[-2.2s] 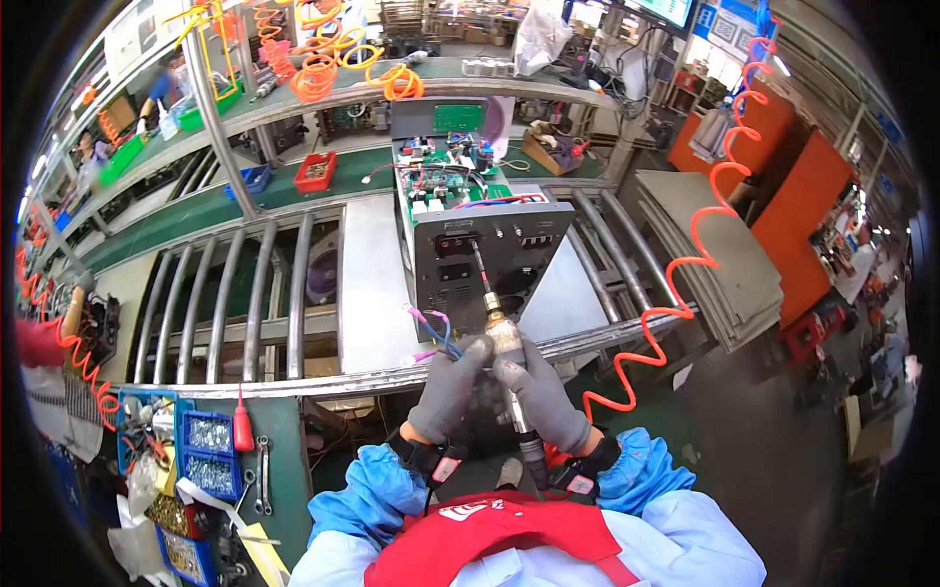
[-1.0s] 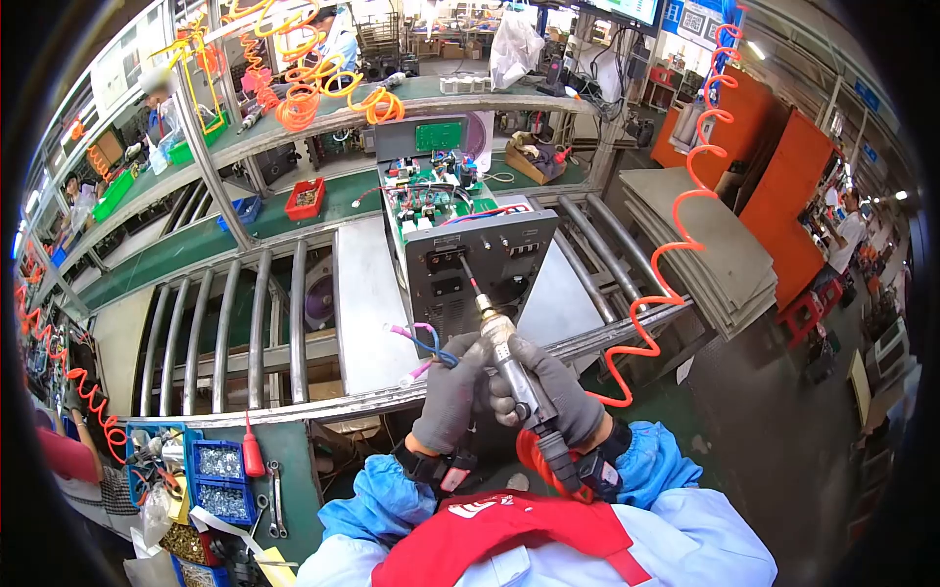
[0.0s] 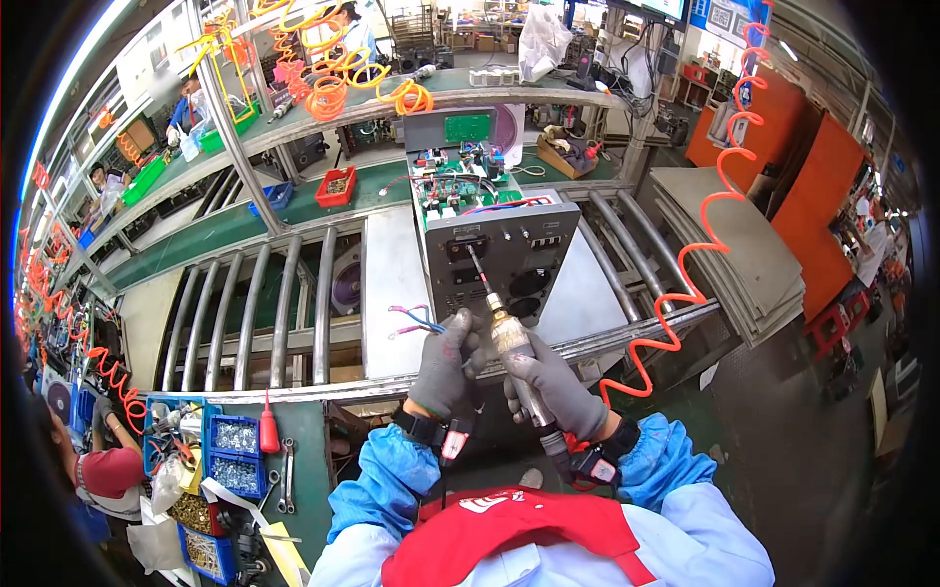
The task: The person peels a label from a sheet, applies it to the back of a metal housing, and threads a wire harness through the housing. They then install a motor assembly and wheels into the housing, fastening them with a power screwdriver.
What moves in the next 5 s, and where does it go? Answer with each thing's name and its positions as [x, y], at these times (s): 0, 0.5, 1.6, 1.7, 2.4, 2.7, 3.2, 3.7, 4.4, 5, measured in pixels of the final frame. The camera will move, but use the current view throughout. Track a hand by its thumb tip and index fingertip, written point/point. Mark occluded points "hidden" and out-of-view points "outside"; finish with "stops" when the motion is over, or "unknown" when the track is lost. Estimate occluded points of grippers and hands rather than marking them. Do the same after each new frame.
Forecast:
pneumatic screwdriver: [519, 361] [517, 356] [516, 413] [516, 414] [505, 366] [509, 361] [503, 370] [505, 430] [523, 378] [533, 351]
black power cable with colored leads: [444, 333] [449, 336] [403, 322] [395, 324] [423, 357] [423, 359] [412, 356] [418, 324] [466, 308] [481, 292]
left hand: [464, 312]/[477, 327] [482, 323]/[497, 324] [419, 304]/[430, 319] [413, 305]/[423, 320] [441, 337]/[454, 354] [443, 343]/[454, 362] [440, 326]/[447, 346] [436, 292]/[450, 310] [474, 288]/[474, 296] [498, 282]/[487, 278]
right hand: [511, 361]/[505, 337] [538, 324]/[497, 351] [506, 415]/[491, 398] [507, 419]/[491, 401] [489, 366]/[494, 330] [513, 335]/[477, 341] [496, 375]/[488, 362] [496, 453]/[484, 405] [513, 385]/[507, 359] [531, 345]/[516, 349]

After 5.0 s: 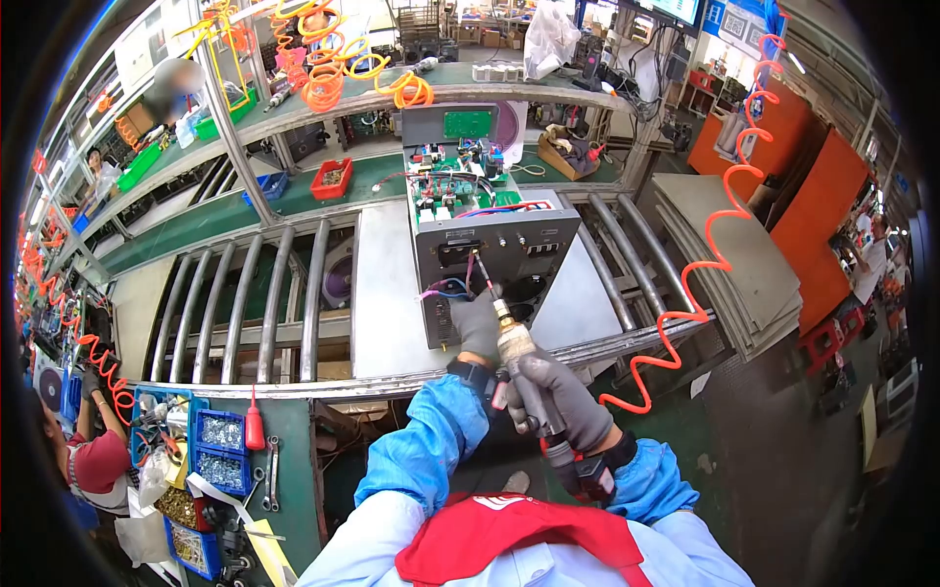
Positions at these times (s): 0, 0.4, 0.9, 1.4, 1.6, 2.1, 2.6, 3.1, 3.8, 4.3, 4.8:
pneumatic screwdriver: [524, 367] [522, 371] [514, 377] [507, 373] [503, 374] [502, 457] [498, 463] [517, 434] [556, 412] [544, 402] [528, 391]
left hand: [492, 288]/[480, 282] [451, 326]/[449, 323] [503, 438]/[508, 426] [509, 430]/[508, 415] [503, 425]/[506, 404] [395, 352]/[410, 361] [398, 352]/[416, 360] [434, 316]/[444, 319] [461, 284]/[457, 265] [458, 271]/[461, 270] [453, 273]/[459, 268]
right hand: [523, 362]/[507, 364] [528, 356]/[508, 373] [527, 354]/[497, 374] [507, 354]/[491, 366] [499, 355]/[488, 361] [492, 481]/[485, 429] [484, 487]/[480, 433] [525, 434]/[504, 431] [553, 419]/[542, 405] [539, 410]/[526, 390] [522, 393]/[510, 381]

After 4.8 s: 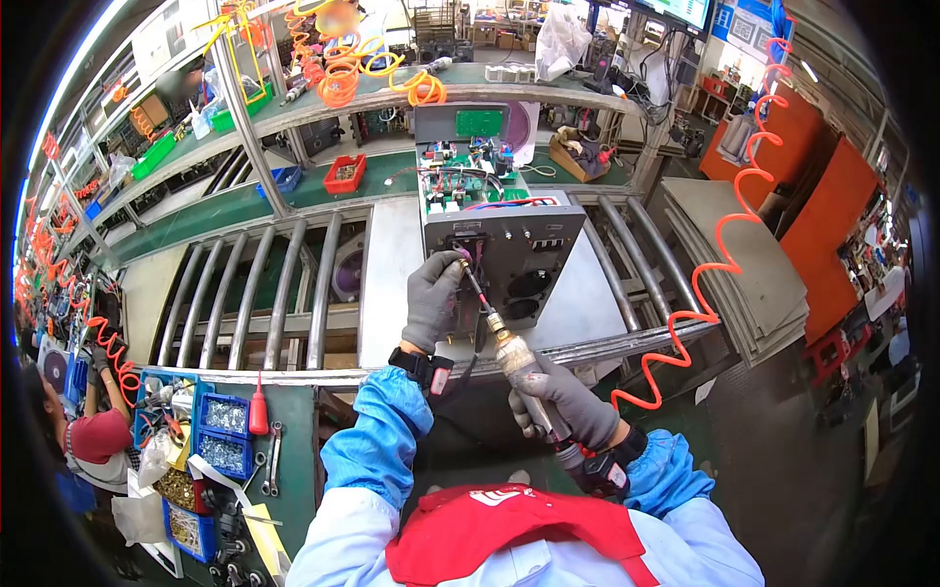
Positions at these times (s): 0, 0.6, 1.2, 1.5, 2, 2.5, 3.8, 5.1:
pneumatic screwdriver: [527, 379] [525, 375] [519, 367] [514, 362] [499, 361] [500, 414] [507, 430] [522, 374]
left hand: [459, 263]/[466, 258] [482, 272]/[475, 279] [478, 300]/[474, 300] [467, 288]/[466, 291] [469, 266]/[468, 270] [403, 321]/[418, 323] [419, 323]/[429, 321] [452, 279]/[458, 271]
right hand: [521, 379]/[511, 369] [514, 385]/[508, 358] [509, 372]/[502, 351] [507, 351]/[496, 351] [498, 336]/[483, 355] [486, 428]/[483, 390] [522, 424]/[497, 435] [516, 384]/[506, 371]

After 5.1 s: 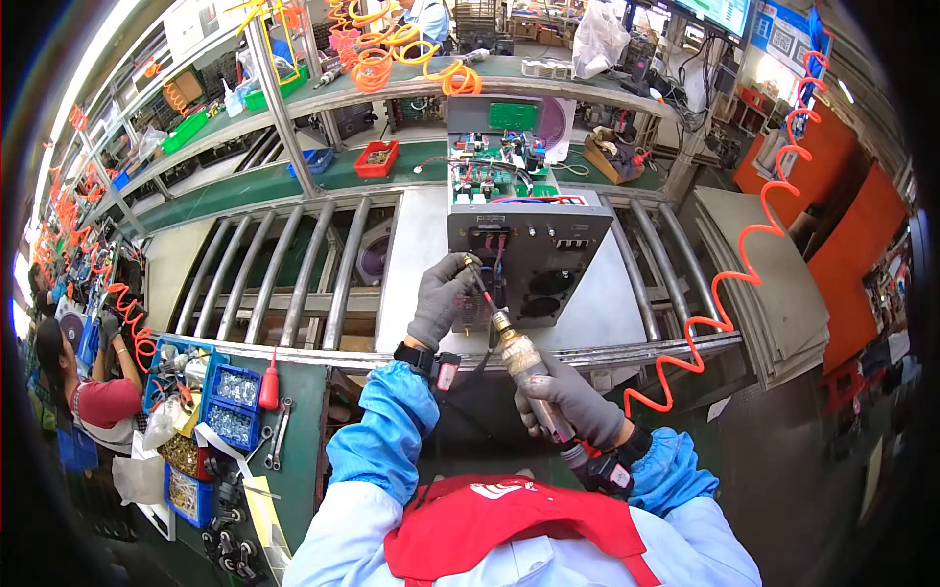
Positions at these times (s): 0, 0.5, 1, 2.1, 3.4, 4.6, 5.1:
pneumatic screwdriver: [532, 374] [525, 367] [542, 381] [502, 359] [740, 364] [782, 302] [782, 302]
gray metal housing with circuit boards: [519, 227] [519, 227] [519, 227] [519, 227] [519, 227] [552, 241] [530, 270]
black power cable with colored leads: [496, 288] [495, 285] [497, 291] [492, 289] [604, 383] stops
left hand: [472, 271]/[478, 264] [488, 272]/[487, 260] [477, 262]/[484, 259] [482, 250]/[482, 272] [460, 258]/[443, 243] [662, 304]/[644, 286] [475, 346]/[451, 350]
right hand: [524, 384]/[516, 370] [522, 372]/[511, 364] [536, 385]/[527, 369] [500, 353]/[493, 352] [722, 370]/[737, 357] [600, 355]/[595, 350] [621, 327]/[623, 315]

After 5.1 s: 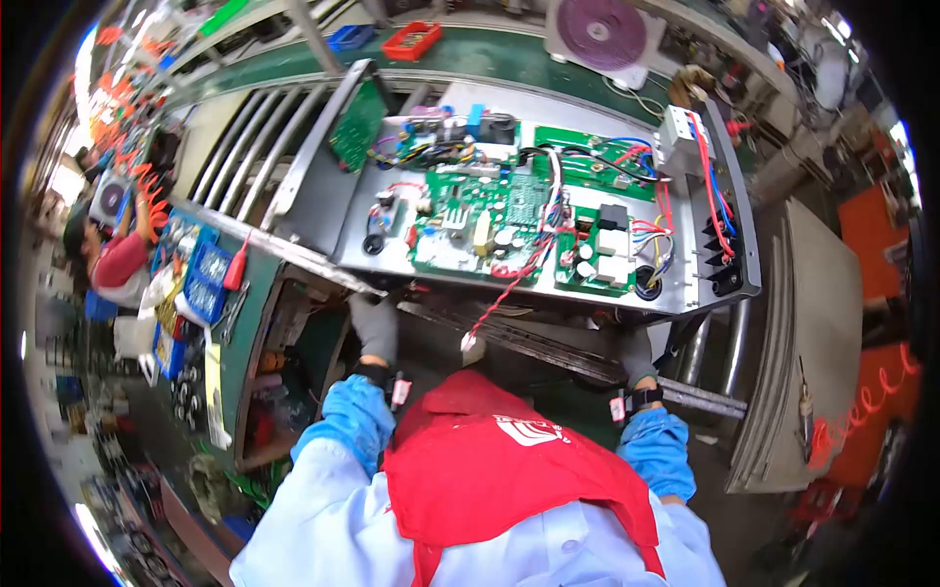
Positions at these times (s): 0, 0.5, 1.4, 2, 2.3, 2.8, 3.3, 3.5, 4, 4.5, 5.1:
gray metal housing with circuit boards: [521, 213] [530, 216] [539, 247] [558, 230] stops
round black filter cap: hidden hidden hidden [175, 381] [177, 359] [183, 371] [261, 384] [282, 382] [459, 240] [500, 181] [459, 166]
round black filter cap: hidden hidden hidden [190, 338] [190, 338] [190, 338] [188, 320] [171, 338] [236, 270] [363, 225] [371, 241]
left hand: [395, 292]/[372, 287] [382, 285]/[384, 275] [347, 259]/[354, 258] [201, 386]/[187, 381] [192, 358]/[183, 350] [196, 376]/[189, 344] [189, 326]/[183, 324] [175, 329]/[166, 329] [233, 285]/[236, 246] [375, 244]/[364, 196] [373, 261]/[358, 207]
right hand: [600, 331]/[616, 316] [608, 353]/[625, 333] [673, 329]/[653, 333] [657, 393]/[681, 378] [281, 366]/[295, 350] [191, 356]/[196, 356] [272, 365]/[281, 363] [297, 371]/[303, 365] [471, 229]/[491, 201] [499, 187]/[524, 177] [457, 182]/[477, 153]

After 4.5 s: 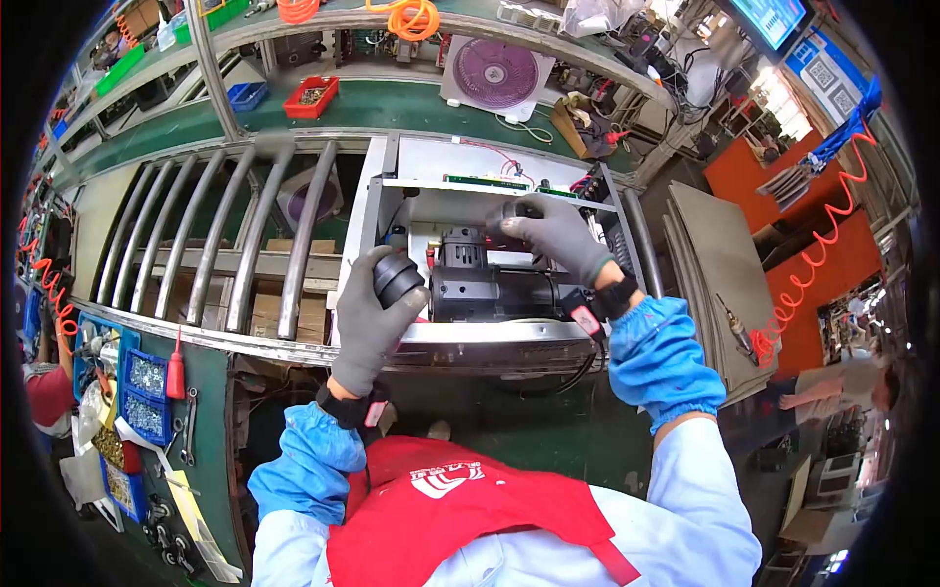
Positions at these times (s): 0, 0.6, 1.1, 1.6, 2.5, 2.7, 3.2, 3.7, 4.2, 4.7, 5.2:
round black filter cap: [510, 220] [460, 213] [457, 210] [460, 211] [472, 213] [472, 213] [472, 213] [472, 213] [472, 213] [472, 213] hidden
round black filter cap: [397, 280] [405, 295] [409, 297] [411, 292] [503, 298] [550, 309] [590, 224] [572, 223] [568, 223] [569, 229] [571, 236]
left hand: [425, 295]/[390, 252] [420, 313]/[391, 262] [420, 315]/[394, 263] [426, 309]/[396, 260] [505, 326]/[492, 239] [527, 344]/[551, 264] [464, 293]/[452, 258] [461, 288]/[449, 256] [460, 289]/[451, 258] [462, 288]/[453, 259] [498, 228]/[480, 205]
right hand: [510, 226]/[514, 215] [462, 228]/[465, 200] [451, 223]/[461, 195] [446, 215]/[466, 200] [495, 297]/[489, 271] [536, 326]/[528, 297] [587, 236]/[587, 213] [569, 233]/[577, 215] [562, 224]/[579, 217] [559, 211]/[579, 218] [560, 215]/[577, 221]

